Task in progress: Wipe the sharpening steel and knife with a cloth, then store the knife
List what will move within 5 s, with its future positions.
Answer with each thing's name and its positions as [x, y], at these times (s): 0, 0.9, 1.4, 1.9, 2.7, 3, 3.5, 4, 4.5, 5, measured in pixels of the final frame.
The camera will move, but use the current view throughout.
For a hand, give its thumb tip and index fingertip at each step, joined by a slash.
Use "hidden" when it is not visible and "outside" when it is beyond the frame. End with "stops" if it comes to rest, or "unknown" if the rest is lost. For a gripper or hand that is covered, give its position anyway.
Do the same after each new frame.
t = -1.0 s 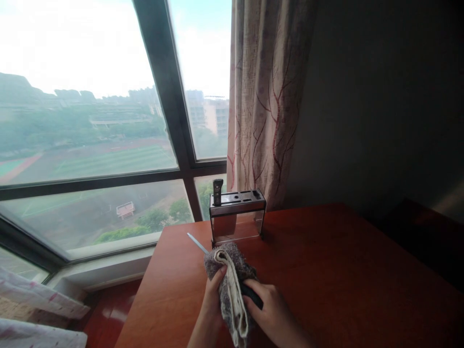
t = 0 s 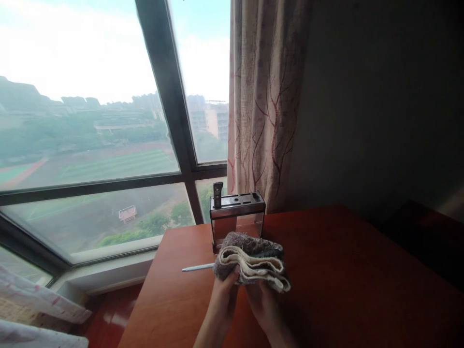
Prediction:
gray fluffy cloth with cream edging: [250, 260] [280, 262] [280, 258] [278, 260] [278, 260] [280, 258] [281, 257] [274, 263] [273, 263] [279, 266]
black-handled sharpening steel: [225, 265] [249, 258] [251, 273] [253, 268] [260, 265] [262, 267] [260, 271] [259, 271] [259, 272] [255, 262]
left hand: [241, 268]/[233, 249] [223, 267]/[227, 268] [237, 275]/[240, 277] [230, 276]/[234, 272] [248, 282]/[250, 298] [250, 285]/[252, 301] [251, 285]/[255, 301] [256, 289]/[255, 306] [251, 283]/[253, 297] [245, 279]/[248, 292]
right hand: [256, 272]/[241, 265] [294, 261]/[279, 252] [286, 261]/[275, 255] [282, 254]/[281, 244] [286, 255]/[275, 251] [285, 260]/[278, 254] [273, 266]/[276, 261] [280, 257]/[271, 259] [279, 253]/[270, 257] [287, 259]/[277, 258]

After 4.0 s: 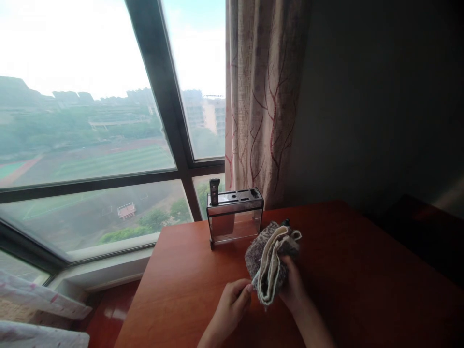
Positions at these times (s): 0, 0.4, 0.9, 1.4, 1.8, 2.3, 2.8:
black-handled sharpening steel: [257, 268] [257, 268] [253, 259] [261, 265] stops
left hand: [254, 286]/[253, 302] [249, 280]/[251, 293] [242, 276]/[246, 288] [251, 283]/[253, 287] [251, 282]/[256, 286] [247, 279]/[253, 292] [253, 281]/[256, 287]
right hand: [278, 254]/[269, 256] [277, 250]/[268, 253] [285, 255]/[276, 254] [279, 266]/[276, 261] [268, 258]/[274, 248] [283, 258]/[278, 250] [268, 257]/[271, 251]

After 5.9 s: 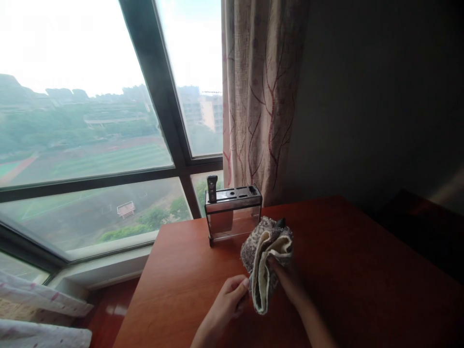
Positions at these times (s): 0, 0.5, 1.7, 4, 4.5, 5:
gray fluffy cloth with cream edging: [265, 257] [286, 245] [275, 240] [288, 246] [287, 242] [289, 247]
black-handled sharpening steel: [256, 270] [261, 262] [250, 264] [264, 275] [259, 268] [265, 278]
left hand: [250, 280]/[250, 296] [247, 278]/[247, 284] [243, 279]/[244, 270] [254, 282]/[258, 303] [250, 280]/[248, 294] [254, 286]/[264, 307]
right hand: [269, 256]/[268, 249] [296, 252]/[289, 247] [268, 241]/[273, 234] [291, 249]/[288, 244] [282, 249]/[287, 236] [287, 253]/[286, 240]

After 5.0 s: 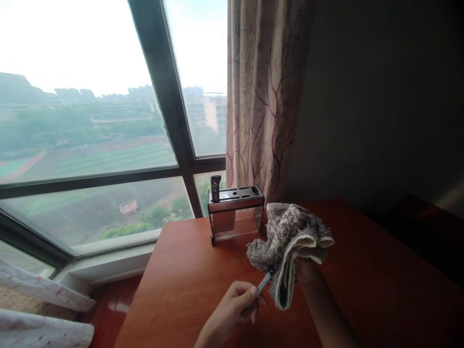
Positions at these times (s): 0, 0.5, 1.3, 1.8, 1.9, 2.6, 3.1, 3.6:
gray fluffy cloth with cream edging: [290, 247] [281, 239] [276, 239] [274, 239] [272, 239] [267, 245] [272, 242] [276, 241]
black-handled sharpening steel: [266, 278] [250, 263] [261, 273] [250, 268] [249, 269] [257, 286] [244, 273] [249, 269]
left hand: [255, 286]/[264, 307] [240, 275]/[242, 267] [254, 282]/[264, 305] [252, 273]/[250, 277] [251, 272]/[250, 279] [254, 281]/[261, 300] [245, 278]/[247, 273] [246, 278]/[248, 283]
right hand: [288, 254]/[287, 241] [278, 233]/[281, 225] unknown

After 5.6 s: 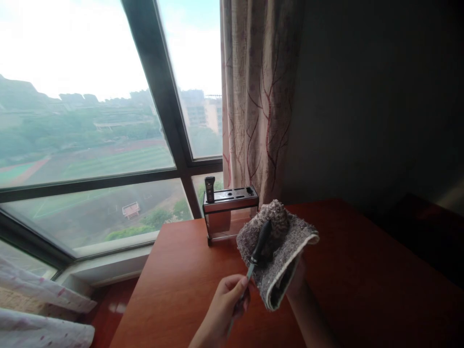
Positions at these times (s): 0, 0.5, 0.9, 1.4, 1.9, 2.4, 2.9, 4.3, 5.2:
gray fluffy cloth with cream edging: [276, 249] [266, 248] [270, 250] [272, 251] [277, 247] [270, 249] [262, 250] [260, 262] [263, 261]
black-handled sharpening steel: [251, 270] [251, 277] [252, 283] [257, 281] [255, 277] [254, 284] [236, 281] [252, 277] [251, 277]
left hand: [247, 276]/[253, 292] [253, 279]/[255, 291] [252, 278]/[256, 298] [252, 279]/[257, 304] [251, 284]/[256, 301] [256, 283]/[257, 303] [243, 279]/[249, 283] [247, 278]/[248, 301] [247, 276]/[247, 295]
right hand: [297, 243]/[272, 243] [264, 245]/[268, 237] [271, 243]/[272, 238] [281, 245]/[272, 243] [276, 243]/[276, 236] [276, 250]/[272, 245] [256, 255]/[259, 240] [262, 255]/[256, 260] [265, 268]/[259, 264]

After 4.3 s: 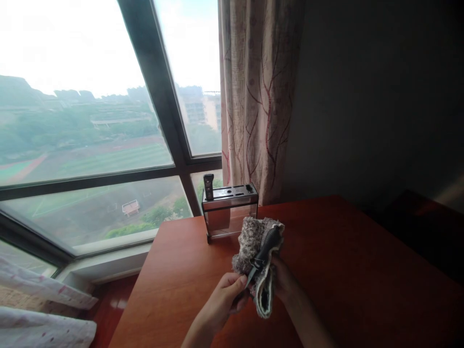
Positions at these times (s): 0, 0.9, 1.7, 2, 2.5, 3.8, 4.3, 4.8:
gray fluffy cloth with cream edging: [259, 259] [262, 258] [277, 247] [273, 244] [266, 246] [278, 241] [284, 240] [252, 258]
black-handled sharpening steel: [252, 274] [250, 273] [249, 269] hidden hidden [257, 278] [244, 274] [243, 245]
left hand: [246, 275]/[247, 297] [247, 273]/[246, 291] [249, 274]/[248, 279] [257, 279]/[256, 289] [257, 280]/[257, 297] [251, 282]/[258, 298] [242, 272]/[252, 281] [246, 262]/[246, 245]
right hand: [262, 252]/[255, 257] [265, 264]/[258, 261] [280, 248]/[278, 243] [267, 244]/[272, 235] [264, 249]/[266, 236] [287, 231]/[269, 234] [295, 230]/[275, 227] [252, 259]/[249, 251]

